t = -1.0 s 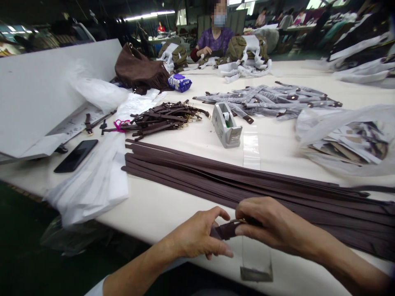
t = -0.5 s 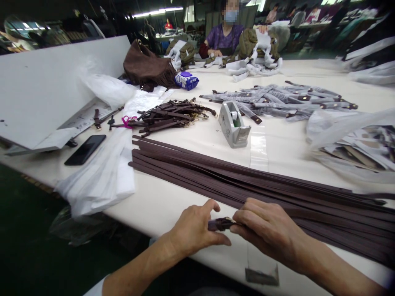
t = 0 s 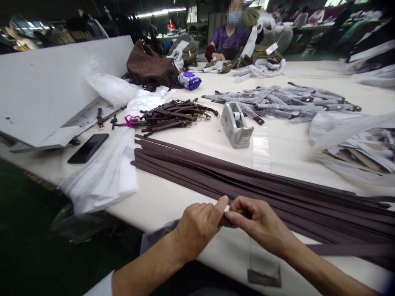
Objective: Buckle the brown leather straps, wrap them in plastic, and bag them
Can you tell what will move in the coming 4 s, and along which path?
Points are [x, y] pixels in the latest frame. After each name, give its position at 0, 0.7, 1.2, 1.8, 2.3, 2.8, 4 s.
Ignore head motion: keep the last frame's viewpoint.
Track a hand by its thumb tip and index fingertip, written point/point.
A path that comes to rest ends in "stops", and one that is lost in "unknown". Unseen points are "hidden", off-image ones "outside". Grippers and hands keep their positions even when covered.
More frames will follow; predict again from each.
brown leather strap: [227, 220] [273, 205] [235, 197] [201, 203] [189, 214] [175, 197] [128, 199]
translucent plastic sleeve: [157, 237] [166, 247] [172, 255] [157, 255] hidden hidden [147, 221]
left hand: [224, 222]/[227, 199] [238, 245]/[235, 198] [225, 242]/[221, 197] [198, 239]/[197, 198] [193, 238]/[192, 199] [190, 215]/[185, 184] [82, 175]/[126, 163]
right hand: [228, 214]/[236, 223] [229, 229]/[231, 228] [255, 205]/[260, 202] [218, 209]/[211, 199] [206, 211]/[199, 206] [174, 198]/[167, 189] [142, 203]/[150, 223]

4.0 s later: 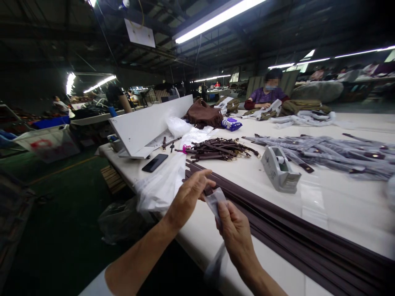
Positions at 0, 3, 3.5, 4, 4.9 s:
brown leather strap: [213, 197] [197, 204] [230, 178] [263, 204] [243, 212]
translucent plastic sleeve: [218, 218] [195, 216] [230, 178] [263, 204] [243, 212]
left hand: [207, 176]/[214, 176] [213, 106]/[232, 135] outside/[269, 33] [237, 221]/[244, 242] [219, 203]/[221, 215]
right hand: [218, 204]/[217, 221] [199, 206]/[180, 227] unknown

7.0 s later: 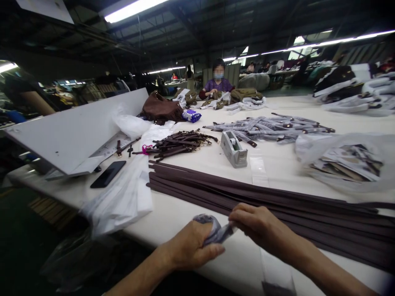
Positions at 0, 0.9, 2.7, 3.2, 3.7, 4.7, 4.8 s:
brown leather strap: [214, 229] [222, 243] hidden hidden [210, 199] [222, 208] [222, 209]
translucent plastic sleeve: [214, 229] [222, 243] hidden hidden [209, 196] [224, 206] [223, 209]
left hand: [223, 251]/[212, 252] [230, 277]/[220, 268] unknown
right hand: [235, 220]/[229, 223] [238, 250]/[228, 244] [310, 159]/[312, 158] [328, 161]/[321, 164] unknown

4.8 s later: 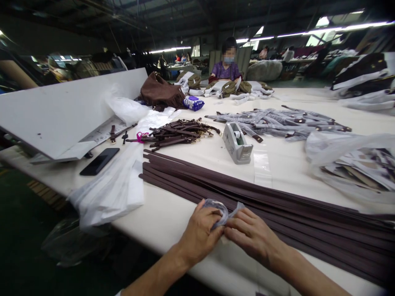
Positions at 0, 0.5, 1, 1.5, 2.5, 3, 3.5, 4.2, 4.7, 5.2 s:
brown leather strap: [219, 214] [213, 217] [212, 215] [212, 215] [212, 215] [211, 216] [210, 214] [212, 195] [212, 187] [201, 176]
translucent plastic sleeve: [220, 213] [213, 217] [212, 215] [212, 215] [212, 214] [211, 215] [210, 212] [213, 193] [213, 186] [201, 174]
white and tan paper strip: hidden hidden hidden hidden [220, 231] [222, 240] [220, 231] [213, 207] [210, 198] [200, 187]
left hand: [225, 229]/[227, 226] [217, 235]/[217, 200] [220, 232]/[212, 198] [218, 230]/[213, 207] [216, 231]/[217, 230] [217, 232]/[219, 233] [216, 232]/[217, 234] [210, 208]/[205, 204] [212, 198]/[204, 197] [200, 186]/[194, 186]
right hand: [231, 236]/[225, 237] [222, 224]/[224, 228] [220, 221]/[222, 229] [219, 225]/[219, 229] [226, 228]/[217, 228] [228, 234]/[218, 231] [226, 236]/[219, 230] [221, 210]/[226, 214] [223, 188]/[227, 195] [245, 136]/[246, 140]

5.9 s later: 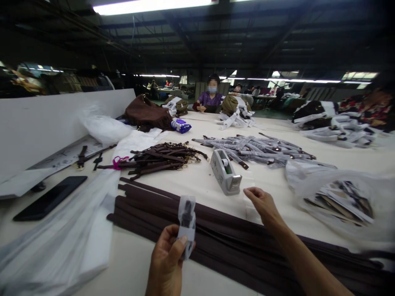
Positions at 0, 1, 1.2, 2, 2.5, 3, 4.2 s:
brown leather strap: [186, 224] [192, 224] [193, 228] [193, 231] [189, 224] [197, 230] [204, 246]
translucent plastic sleeve: [186, 221] [192, 221] [193, 225] [193, 227] [189, 221] [197, 227] [204, 243]
white and tan paper strip: [186, 234] [195, 240] [196, 241] [196, 243] [189, 236] [198, 244] [201, 241]
piece of clear tape: [242, 190] [223, 255] [220, 253] [207, 250] [211, 253] [204, 245] [204, 242]
left hand: [188, 234]/[180, 230] [193, 242]/[185, 237] [194, 245]/[188, 239] [195, 248]/[188, 243] [187, 240]/[181, 233] [198, 248]/[191, 241] [200, 243]/[194, 238]
right hand: [242, 190]/[245, 196] [231, 265]/[233, 259] [231, 266]/[232, 261] [207, 255]/[215, 259] [213, 261]/[220, 265] [207, 250]/[218, 260] [208, 245]/[212, 246]

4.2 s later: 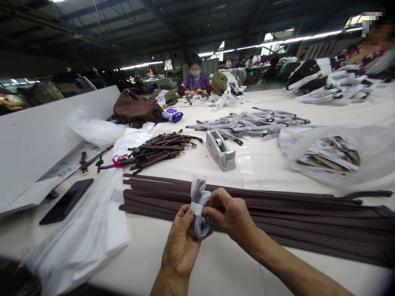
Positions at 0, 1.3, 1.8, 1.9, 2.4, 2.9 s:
brown leather strap: [200, 212] [231, 196] hidden hidden hidden hidden
translucent plastic sleeve: [200, 210] [231, 194] hidden hidden hidden hidden
white and tan paper strip: [197, 209] [230, 202] hidden hidden hidden hidden
left hand: [195, 209]/[191, 208] [231, 203]/[214, 203] unknown
right hand: [203, 211]/[208, 211] [232, 197]/[216, 200] unknown

